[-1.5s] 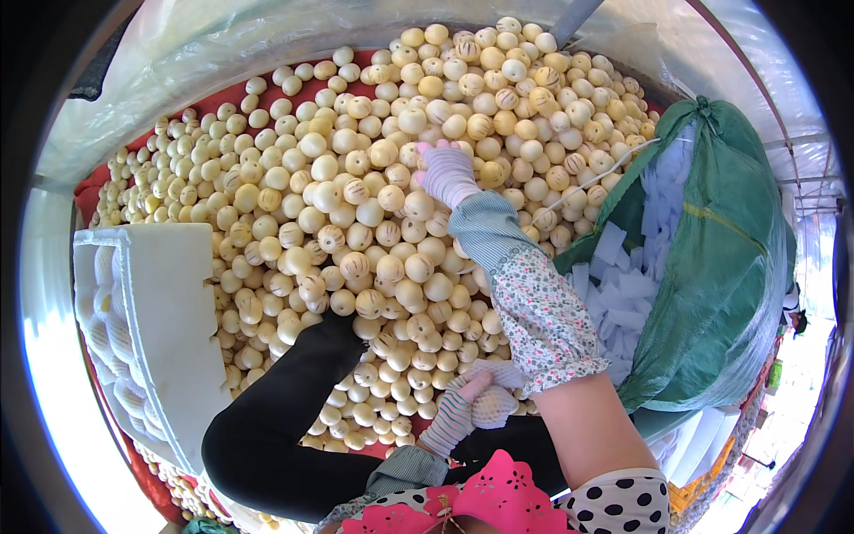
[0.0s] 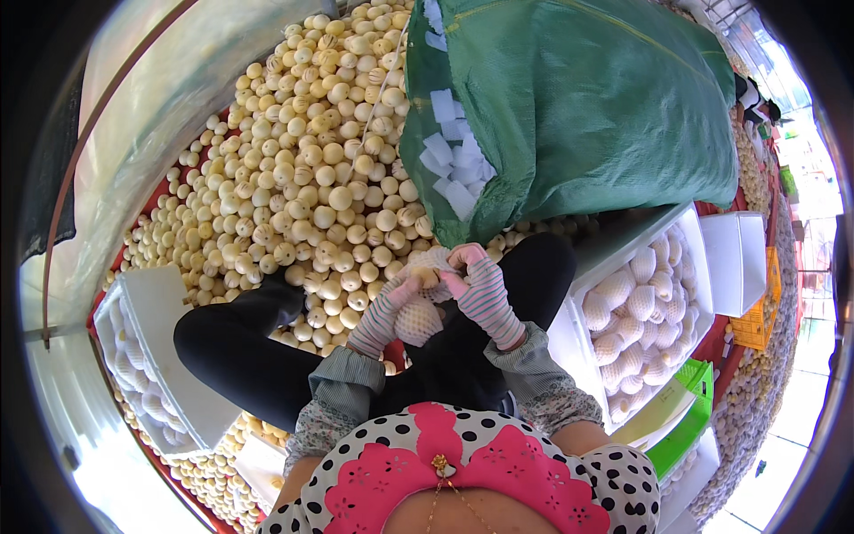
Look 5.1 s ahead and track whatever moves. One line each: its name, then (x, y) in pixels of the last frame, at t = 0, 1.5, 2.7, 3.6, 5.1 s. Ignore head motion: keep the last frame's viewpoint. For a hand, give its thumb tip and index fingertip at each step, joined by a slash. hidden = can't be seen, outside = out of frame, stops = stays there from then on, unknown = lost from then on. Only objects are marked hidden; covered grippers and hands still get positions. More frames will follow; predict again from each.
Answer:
fruit wrapped in white foam net: (419, 322) (386, 229) (378, 209) (259, 193) hidden
white foam net sleeve: (431, 267) (712, 317) hidden hidden hidden
pale yellow round fruit: (426, 278) (712, 317) hidden hidden hidden
left hand: (416, 281)/(436, 265) (380, 226)/(387, 225) (386, 201)/(393, 197) (228, 198)/(252, 166) (176, 304)/(170, 282)
right hand: (444, 273)/(455, 263) (720, 309)/(723, 315) (640, 339)/(660, 337) (451, 248)/(456, 234) (479, 143)/(483, 129)

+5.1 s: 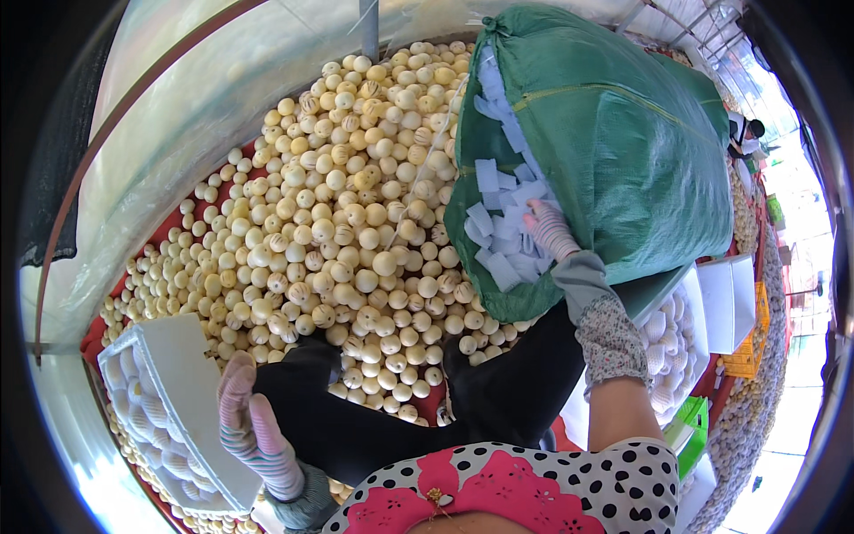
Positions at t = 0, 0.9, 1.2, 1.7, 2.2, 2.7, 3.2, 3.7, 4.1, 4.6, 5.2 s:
white foam net sleeve: hidden (480, 182) (444, 321) (435, 312) (377, 303) (445, 311) (429, 317) (442, 342) (453, 359) (450, 359) (441, 342)
pale yellow round fruit: hidden hidden hidden hidden (392, 275) (448, 327) (429, 317) (442, 342) (453, 359) (449, 358) (440, 342)
white foam net sleeve: hidden hidden hidden hidden hidden hidden hidden (460, 304) (479, 340) (460, 316) (432, 310)
left hand: (254, 392)/(245, 368) (418, 326)/(419, 320) (428, 316)/(428, 304) (417, 321)/(432, 309) (393, 308)/(384, 297) (443, 338)/(454, 307) (413, 313)/(418, 299) (432, 321)/(423, 293) (456, 325)/(462, 321) (441, 321)/(469, 317) (418, 318)/(434, 313)
right hand: (525, 215)/(529, 200) (480, 194)/(480, 165) (443, 313)/(438, 304) (374, 219)/(376, 200) (393, 268)/(386, 262) (469, 307)/(461, 303) (478, 233)/(487, 217) (459, 287)/(457, 275) (462, 311)/(464, 309) (413, 261)/(420, 255) (376, 182)/(390, 170)

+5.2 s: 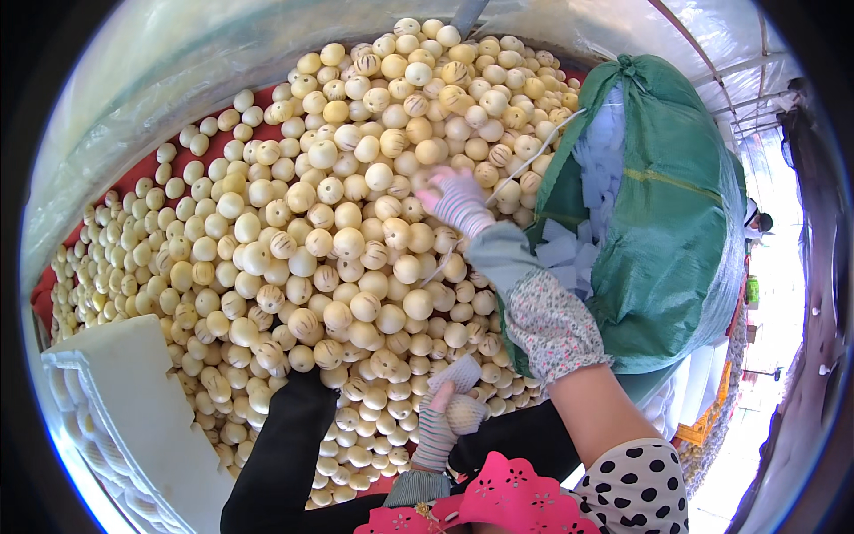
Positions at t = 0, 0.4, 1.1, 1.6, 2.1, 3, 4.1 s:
white foam net sleeve: (466, 414) (471, 413) (471, 411) (481, 404) outside outside hidden
pale yellow round fruit: (464, 414) (471, 413) (471, 411) (481, 404) outside outside hidden
white foam net sleeve: (458, 375) (467, 375) (459, 374) (431, 356) outside outside (506, 365)
pale yellow round fruit: hidden hidden hidden (480, 331) outside outside (504, 366)
left hand: (445, 386)/(455, 375) (459, 384)/(469, 373) (457, 385)/(461, 374) (470, 377)/(445, 350) outside outside (456, 347)/(479, 333)
right hand: (407, 194)/(425, 181) (400, 261)/(403, 246) (417, 180)/(418, 154) (503, 320)/(471, 313) (530, 354)/(513, 342) (466, 377)/(461, 372) (440, 373)/(439, 371)

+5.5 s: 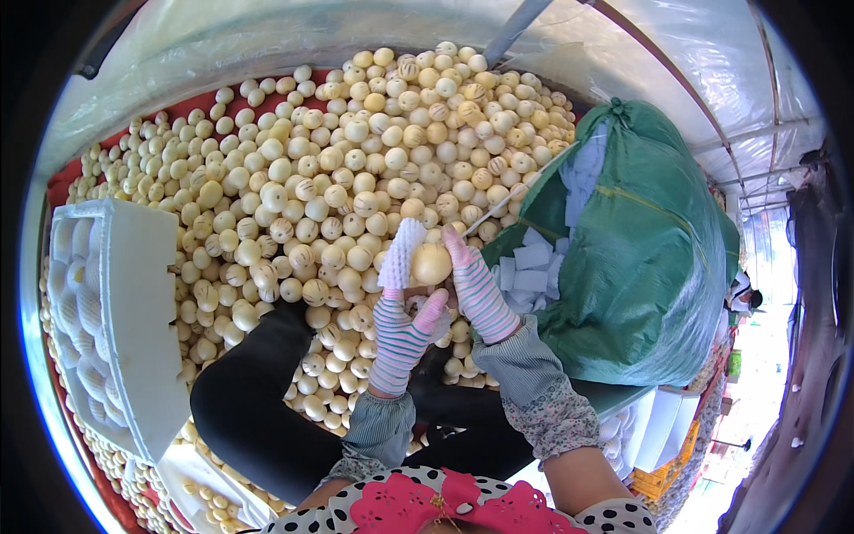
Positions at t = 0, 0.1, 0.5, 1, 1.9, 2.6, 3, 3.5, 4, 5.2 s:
white foam net sleeve: (435, 322) (441, 339) (464, 406) (463, 407) (434, 373) (137, 370) hidden hidden hidden hidden
pale yellow round fruit: (435, 322) (441, 339) (464, 406) (463, 407) (434, 373) (137, 370) hidden hidden hidden hidden
white foam net sleeve: (402, 254) (422, 261) (492, 346) (495, 364) (520, 386) (180, 425) hidden hidden hidden hidden
pale yellow round fruit: (430, 263) (444, 280) (478, 352) (493, 369) (520, 386) (180, 425) hidden hidden hidden hidden
left hand: (439, 297)/(407, 253) (460, 309)/(426, 258) (469, 378)/(487, 357) (481, 373)/(476, 341) (435, 374)/(430, 343) (114, 416)/(144, 356) (80, 397)/(72, 402) (73, 382)/(58, 362) (457, 359)/(462, 355) (484, 315)/(488, 302)
right hand: (448, 232)/(432, 260) (463, 256)/(454, 277) (513, 334)/(480, 331) (505, 376)/(520, 372) (514, 409)/(543, 363) (462, 402)/(470, 383) (445, 364)/(450, 348) (528, 274)/(529, 265) (527, 246)/(529, 234) (495, 308)/(490, 305)

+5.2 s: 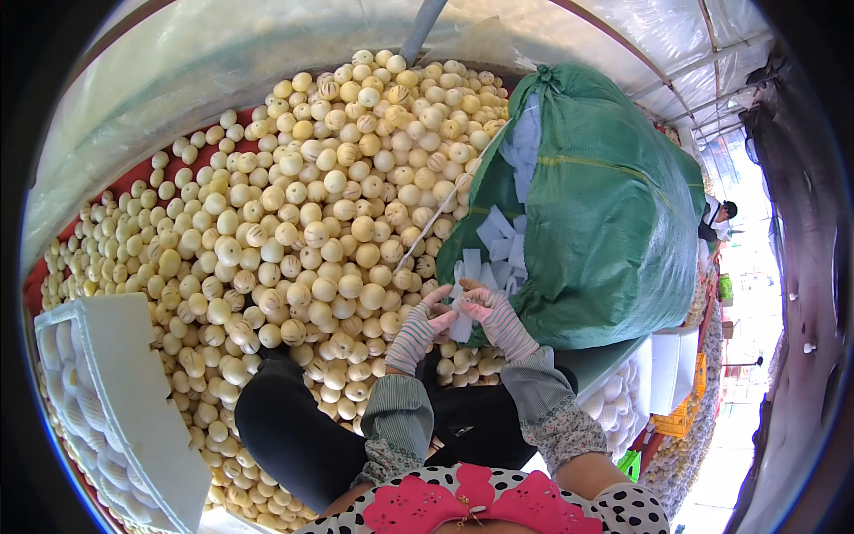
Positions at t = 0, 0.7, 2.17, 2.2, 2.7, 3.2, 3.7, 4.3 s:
white foam net sleeve: (462, 312) (436, 304) (403, 301) (404, 304) (417, 329) (418, 347) (402, 348) (395, 342)
pale yellow round fruit: hidden (434, 177) (403, 301) (404, 304) (417, 329) (418, 347) (402, 347) (395, 341)
white foam net sleeve: hidden hidden hidden hidden (462, 289) (432, 309) (414, 313) (394, 306)
left hand: (455, 312)/(457, 297) (418, 309)/(427, 299) (390, 304)/(394, 283) (393, 304)/(396, 285) (406, 311)/(409, 299) (408, 316)/(429, 305) (396, 315)/(416, 306) (382, 314)/(399, 299)
right hand: (465, 302)/(459, 300) (423, 201)/(427, 189) (424, 305)/(430, 301) (436, 288)/(444, 283) (462, 283)/(459, 269) (410, 279)/(409, 283) (370, 282)/(377, 287) (309, 157)/(311, 140)

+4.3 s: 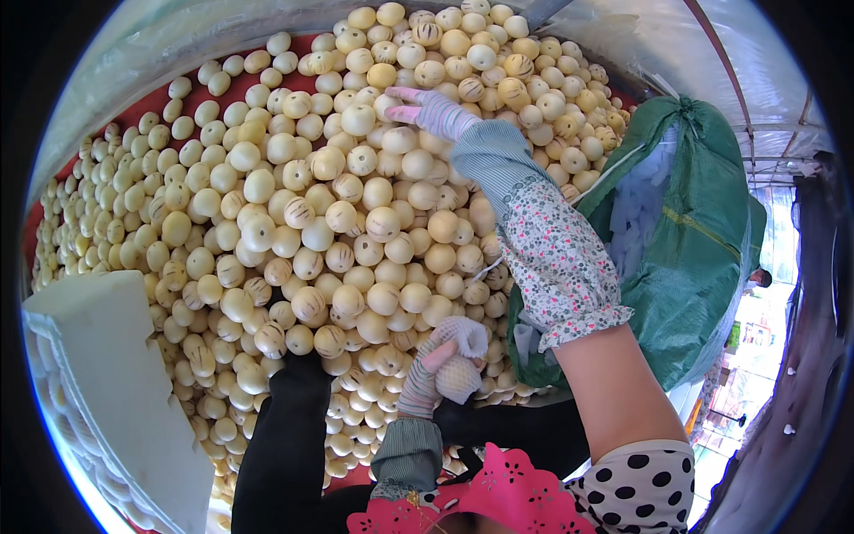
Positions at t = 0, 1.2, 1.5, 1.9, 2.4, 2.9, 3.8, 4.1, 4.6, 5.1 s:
white foam net sleeve: (458, 379) (464, 384) (459, 379) (514, 394) (527, 504) (511, 473) hidden hidden hidden hidden
pale yellow round fruit: (458, 378) (464, 383) (459, 378) (514, 394) (527, 504) (511, 473) hidden hidden hidden hidden
white foam net sleeve: (463, 335) (471, 334) (463, 311) (498, 330) (560, 457) (537, 444) hidden hidden hidden hidden
pale yellow round fruit: hidden (416, 145) (420, 155) (549, 328) (551, 466) (533, 448) hidden hidden hidden hidden
white foam net sleeve: hidden hidden hidden hidden hidden hidden hidden hidden (559, 240) (523, 383)
left hand: (451, 347)/(467, 324) (462, 347)/(482, 327) (445, 341)/(464, 321) (512, 362)/(499, 321) (550, 490)/(543, 447) (534, 454)/(521, 416) unknown
right hand: (384, 118)/(387, 94) (428, 166)/(422, 142) (420, 173)/(420, 138) (576, 320)/(540, 306) (578, 431)/(569, 423) (545, 456)/(558, 458) (504, 423)/(506, 415) (462, 420)/(465, 407) (552, 246)/(567, 229) (540, 382)/(535, 337)

